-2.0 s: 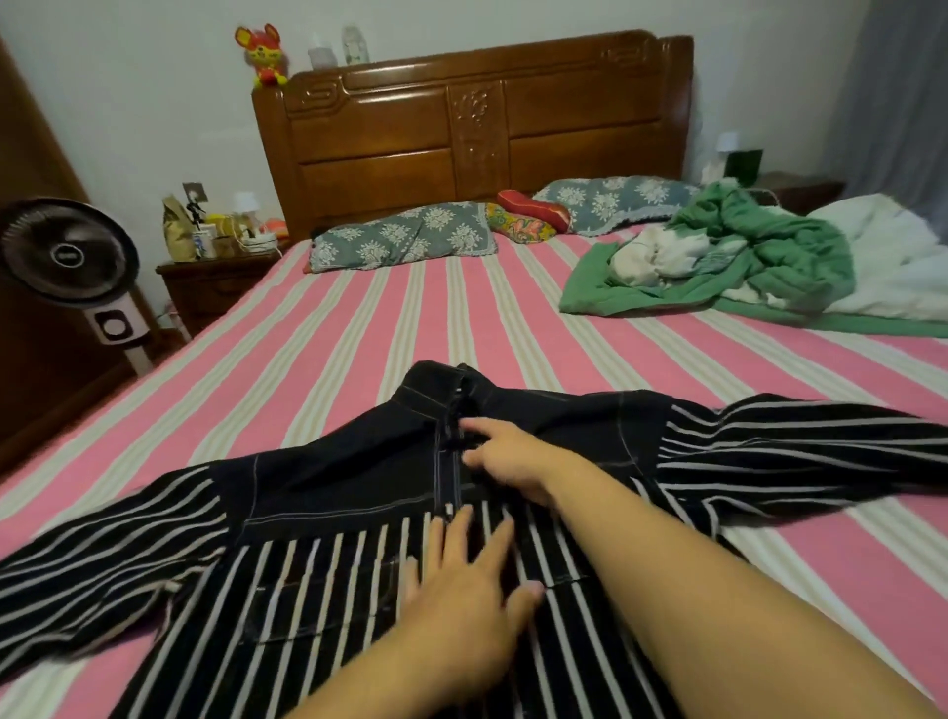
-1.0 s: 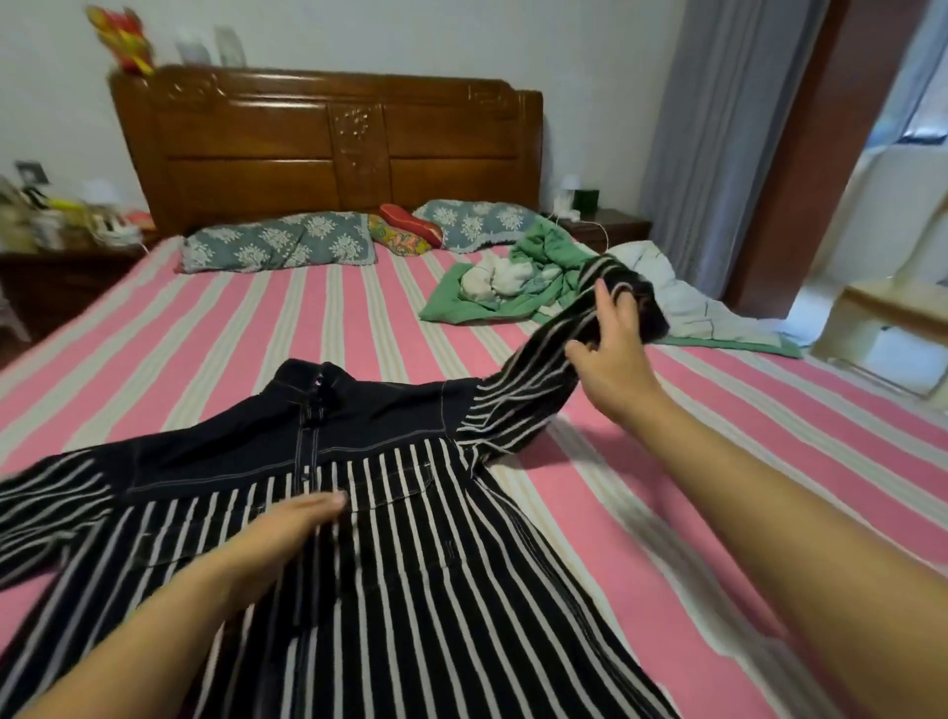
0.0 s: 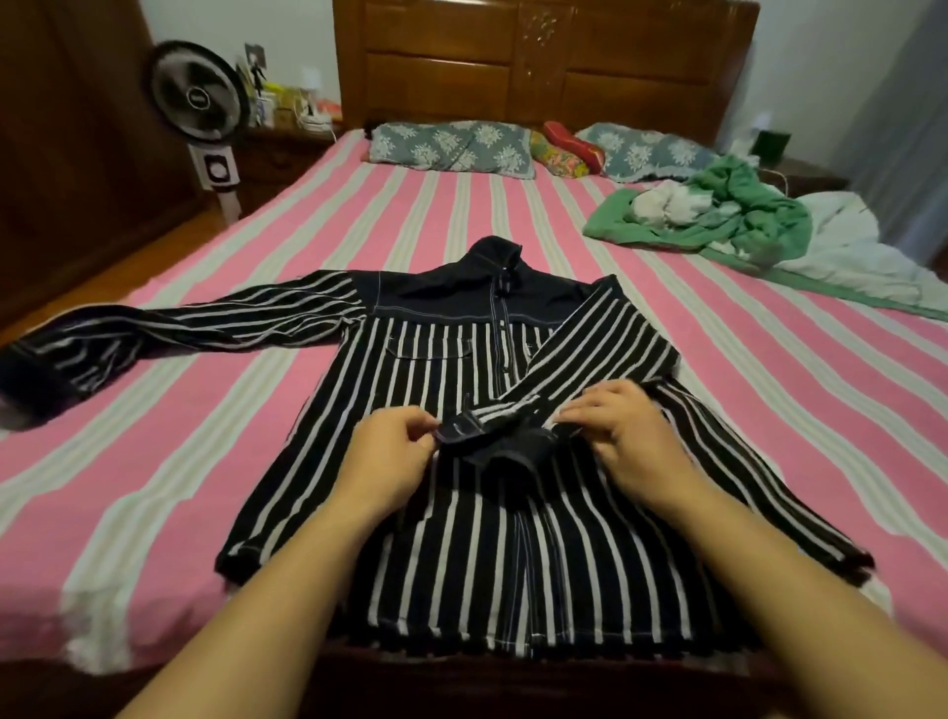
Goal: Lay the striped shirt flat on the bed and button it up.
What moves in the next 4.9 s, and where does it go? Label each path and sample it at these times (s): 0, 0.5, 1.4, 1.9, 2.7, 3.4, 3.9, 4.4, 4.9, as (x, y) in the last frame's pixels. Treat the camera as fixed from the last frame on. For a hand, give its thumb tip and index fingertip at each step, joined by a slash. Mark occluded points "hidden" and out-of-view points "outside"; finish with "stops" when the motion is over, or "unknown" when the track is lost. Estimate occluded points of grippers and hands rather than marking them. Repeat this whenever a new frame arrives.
black and white striped shirt: (496, 437) (509, 448) (511, 431) (518, 422) (514, 423) (515, 422) (516, 419) stops
left hand: (432, 434)/(449, 429) (479, 506)/(490, 503) (534, 472)/(541, 481) (537, 460)/(527, 475) (531, 472)/(551, 481) (553, 483)/(563, 476) (555, 471)/(554, 474) (526, 470)/(549, 482) (537, 465)/(553, 465)
right hand: (575, 430)/(551, 415) (661, 467)/(627, 471) (570, 498)/(543, 479) (566, 459)/(558, 459) (566, 460)/(557, 460) (556, 482)/(571, 471) (544, 484)/(548, 465) (539, 475)/(542, 469) (541, 475)/(529, 459)

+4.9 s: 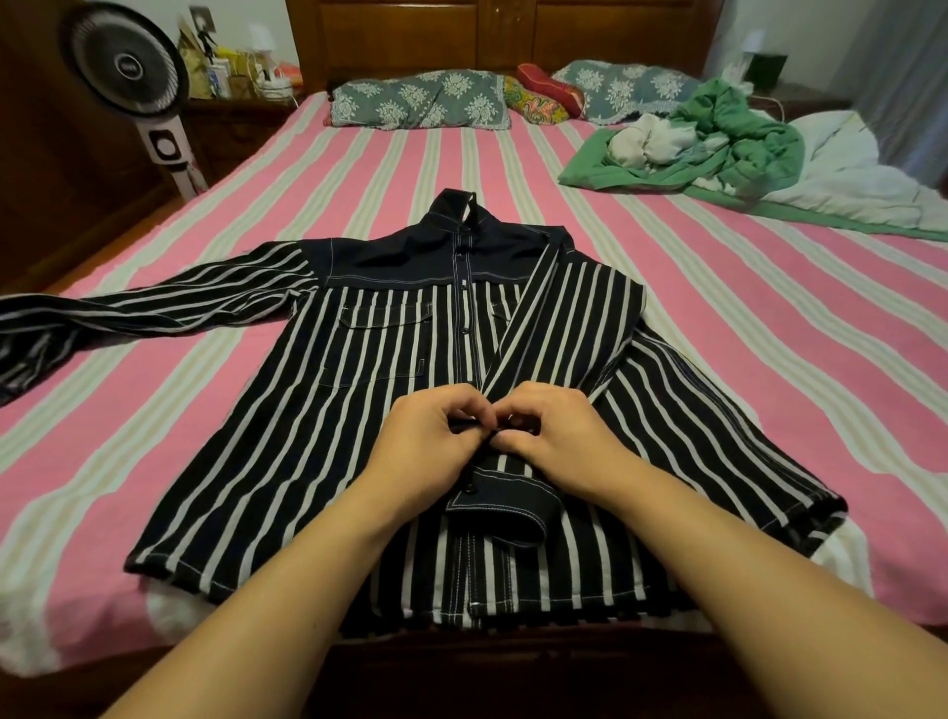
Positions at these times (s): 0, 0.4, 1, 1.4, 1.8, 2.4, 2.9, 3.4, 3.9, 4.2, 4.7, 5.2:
left hand: (483, 428)/(498, 426) (496, 430)/(495, 413) (490, 416)/(500, 406) (484, 411)/(484, 402) (490, 423)/(499, 408) (491, 420)/(498, 411) (480, 404)/(486, 403) (468, 401)/(467, 399) (428, 436)/(470, 406) (416, 448)/(410, 435) (413, 421)/(437, 429) (385, 405)/(406, 408)
right hand: (490, 438)/(477, 422) (491, 430)/(487, 422) (493, 418)/(495, 409) (498, 414)/(499, 407) (497, 414)/(492, 407) (500, 419)/(497, 413) (493, 408)/(489, 406) (492, 409)/(474, 378) (496, 397)/(496, 398) (465, 435)/(486, 418) (466, 487)/(447, 456) (505, 424)/(474, 412)

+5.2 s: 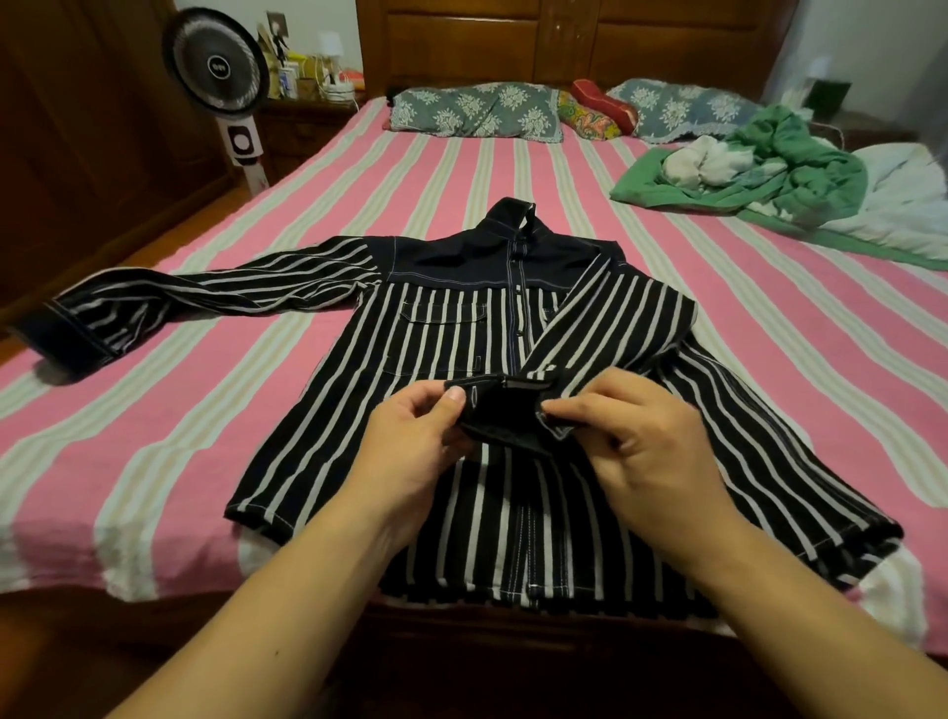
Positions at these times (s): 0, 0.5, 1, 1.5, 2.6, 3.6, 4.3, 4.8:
black and white striped shirt: (511, 378) (513, 382) (515, 384) (515, 384) (512, 381) (437, 372) (420, 353) (530, 405)
left hand: (461, 392)/(481, 397) (520, 416)/(544, 428) (530, 441)/(546, 436) (538, 438)/(547, 436) (511, 426)/(509, 442) (63, 403)/(68, 392) (153, 81)/(181, 101) (468, 434)/(492, 421)
right hand: (575, 418)/(548, 405) (572, 438)/(535, 419) (569, 441)/(542, 432) (564, 445)/(539, 433) (556, 439)/(521, 399) (287, 374)/(297, 339) (439, 213)/(443, 227) (678, 426)/(665, 430)

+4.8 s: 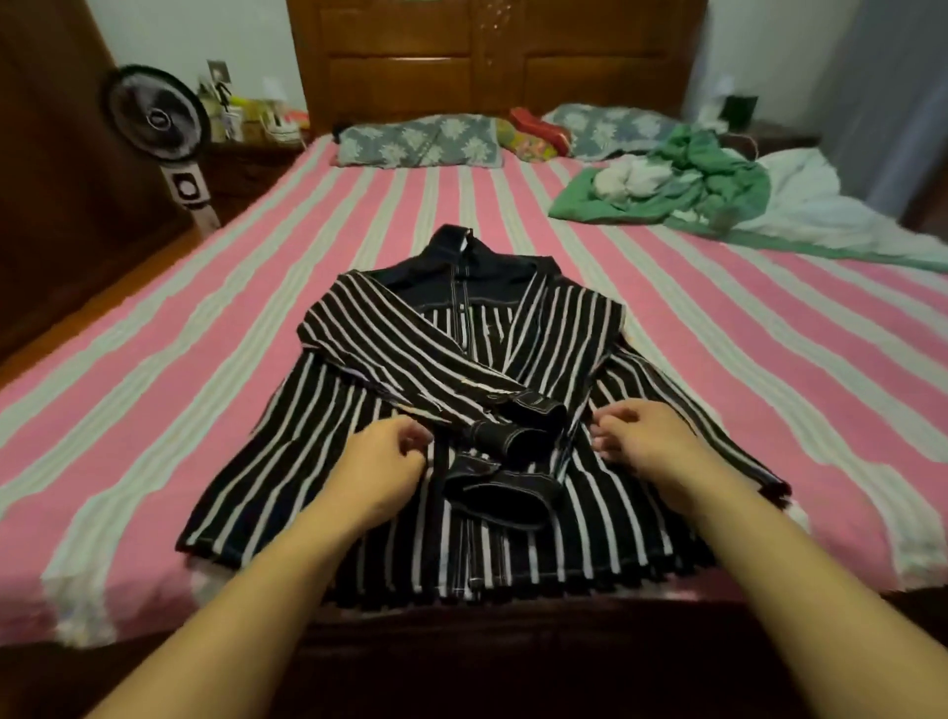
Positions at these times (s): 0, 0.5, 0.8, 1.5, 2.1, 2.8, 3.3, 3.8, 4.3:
black and white striped shirt: (467, 415) (468, 402) (459, 407) (453, 404) (451, 403) (446, 401) (445, 398) stops
left hand: (411, 448)/(433, 434) (495, 447)/(487, 423) (466, 491)/(441, 505) (456, 447)/(402, 463) (426, 418)/(413, 430) (409, 407)/(418, 413) (412, 414)/(416, 418) (395, 414)/(407, 417) (418, 401)/(419, 429)
right hand: (600, 420)/(588, 425) (513, 391)/(499, 386) (503, 440)/(466, 430) (459, 447)/(460, 437) (463, 388)/(456, 410) (426, 400)/(411, 409) (423, 407)/(413, 407) (406, 417)/(407, 413) (408, 424)/(403, 408)

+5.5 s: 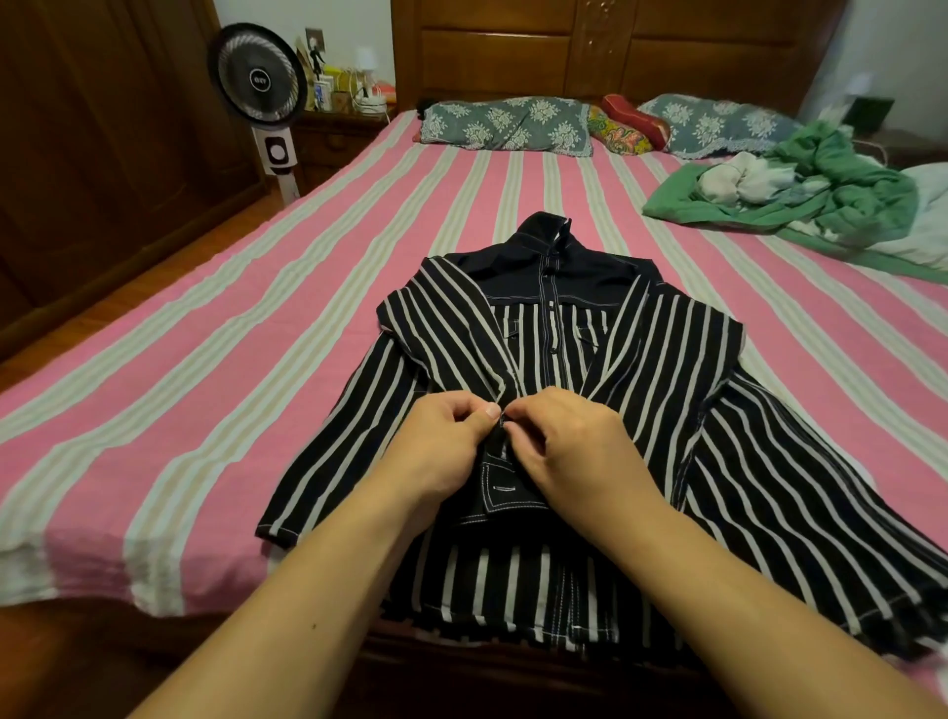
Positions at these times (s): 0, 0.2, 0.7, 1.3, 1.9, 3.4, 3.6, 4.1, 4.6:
black and white striped shirt: (552, 400) (552, 399) (555, 401) (549, 417) (556, 417) (547, 419) stops
left hand: (495, 405)/(513, 430) (492, 397)/(503, 424) (510, 412)/(521, 431) (504, 400)/(518, 401) (484, 479)/(464, 446) (477, 462)/(465, 433) (475, 458)/(458, 436) (471, 456)/(449, 440) (485, 456)/(477, 451)
right hand: (507, 424)/(505, 414) (502, 421)/(511, 422) (521, 425)/(522, 423) (552, 388)/(545, 387) (512, 471)/(498, 458) (502, 429)/(482, 448) (500, 438)/(482, 449) (510, 480)/(478, 463) (477, 479)/(485, 473)

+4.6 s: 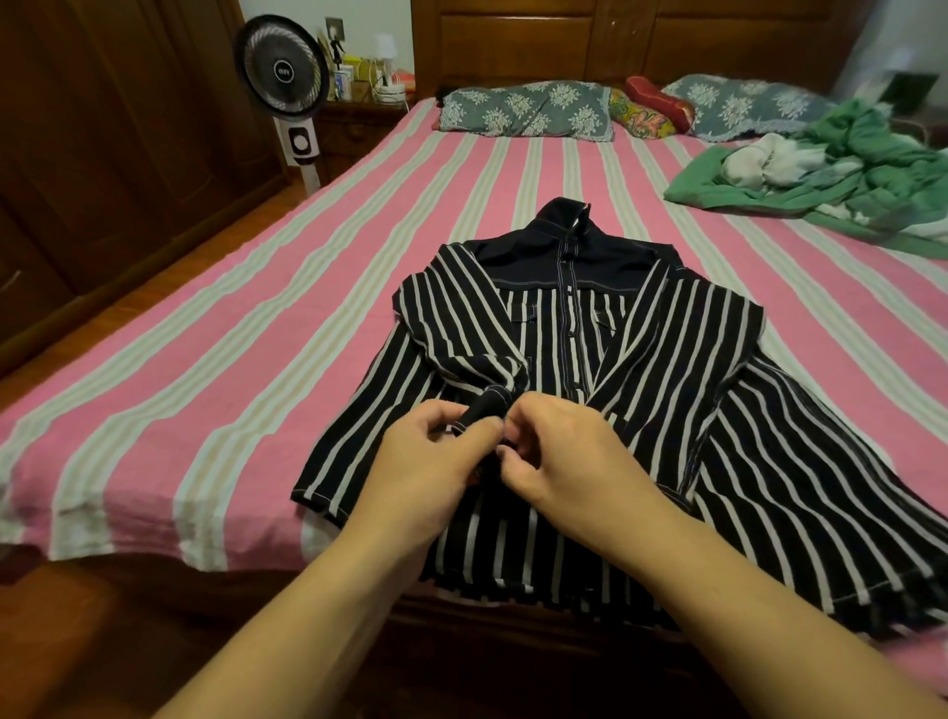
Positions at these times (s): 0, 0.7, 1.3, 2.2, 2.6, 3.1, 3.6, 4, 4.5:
black and white striped shirt: (563, 393) (561, 391) (573, 402) (573, 384) (563, 375) (561, 377) (595, 222) (591, 247) (589, 290)
pink plastic hanger: hidden hidden hidden hidden hidden (561, 181) (585, 155) (619, 196) (585, 251)
left hand: (505, 427)/(497, 423) (487, 438)/(482, 421) (455, 444)/(437, 413) (503, 317)/(491, 299) (503, 315)/(498, 291) (498, 315)/(491, 297) (583, 107)/(538, 80) (575, 144)/(600, 135) (542, 204)/(563, 195)
right hand: (496, 449)/(504, 443) (506, 429)/(494, 427) (675, 383)/(639, 352) (605, 301)/(644, 336) (623, 251)/(623, 243) (621, 236)/(623, 238) (683, 175)/(670, 153) (647, 184)/(676, 158) (692, 216)/(689, 184)

